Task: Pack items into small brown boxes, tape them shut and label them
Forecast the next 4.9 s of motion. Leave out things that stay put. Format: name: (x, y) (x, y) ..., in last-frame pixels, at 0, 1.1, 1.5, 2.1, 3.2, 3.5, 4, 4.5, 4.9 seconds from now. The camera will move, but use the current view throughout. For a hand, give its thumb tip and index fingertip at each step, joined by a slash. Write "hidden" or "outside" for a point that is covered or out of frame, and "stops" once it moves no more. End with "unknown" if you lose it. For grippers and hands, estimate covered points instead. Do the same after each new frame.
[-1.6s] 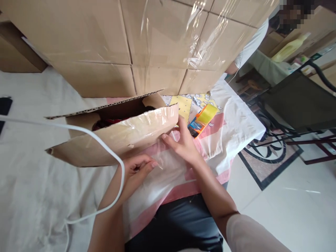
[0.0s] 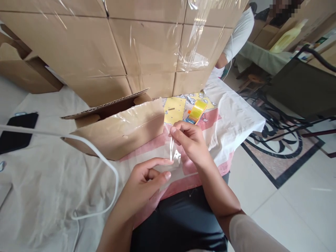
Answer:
small brown cardboard box: (120, 126) (120, 126) (120, 126) (115, 133) (109, 130) (108, 130) (110, 129) stops
strip of clear tape: (174, 149) (169, 149) (161, 163) (92, 121) (73, 124) (73, 130) (74, 125) (79, 131) (74, 131)
left hand: (171, 170)/(171, 162) (171, 163)/(165, 171) unknown
right hand: (170, 127)/(177, 141) (174, 138)/(174, 153) (194, 137)/(179, 148) (59, 139)/(92, 125) (72, 123)/(69, 117) (75, 124)/(67, 119) (69, 120)/(67, 107) (71, 116)/(73, 110) (65, 118)/(68, 116)

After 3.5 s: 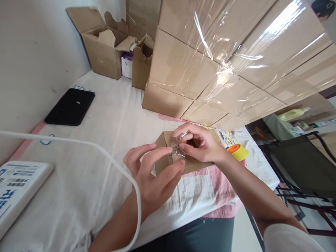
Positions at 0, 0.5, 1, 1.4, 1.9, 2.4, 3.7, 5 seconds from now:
small brown cardboard box: (185, 154) (186, 153) (186, 152) (186, 152) (188, 153) (195, 154) (198, 149) (200, 149)
strip of clear tape: (177, 151) (176, 146) (175, 151) (174, 150) (166, 143) (166, 141) (179, 156) (176, 162)
left hand: (174, 161)/(181, 165) (174, 163)/(179, 171) (177, 169)/(183, 174) (176, 170)/(183, 173) (157, 161)/(162, 160) (150, 145)/(148, 143) (175, 167)/(177, 167) (175, 178)/(175, 177)
right hand: (179, 146)/(176, 139) (174, 139)/(170, 123) (174, 134)/(173, 128) (172, 137)/(170, 133) (175, 132)/(169, 127) (174, 143)/(168, 137) (178, 134)/(171, 143) (183, 137)/(167, 139)

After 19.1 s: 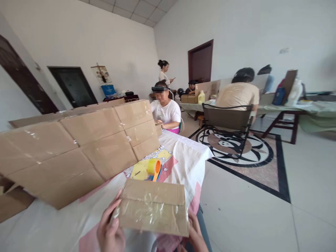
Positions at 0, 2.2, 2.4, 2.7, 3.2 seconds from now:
small brown cardboard box: (154, 207) hidden (166, 136) (166, 136) hidden
left hand: (115, 213)/(119, 201) (120, 216)/(119, 202) (62, 232)/(62, 222) outside (1, 219)/(0, 219)

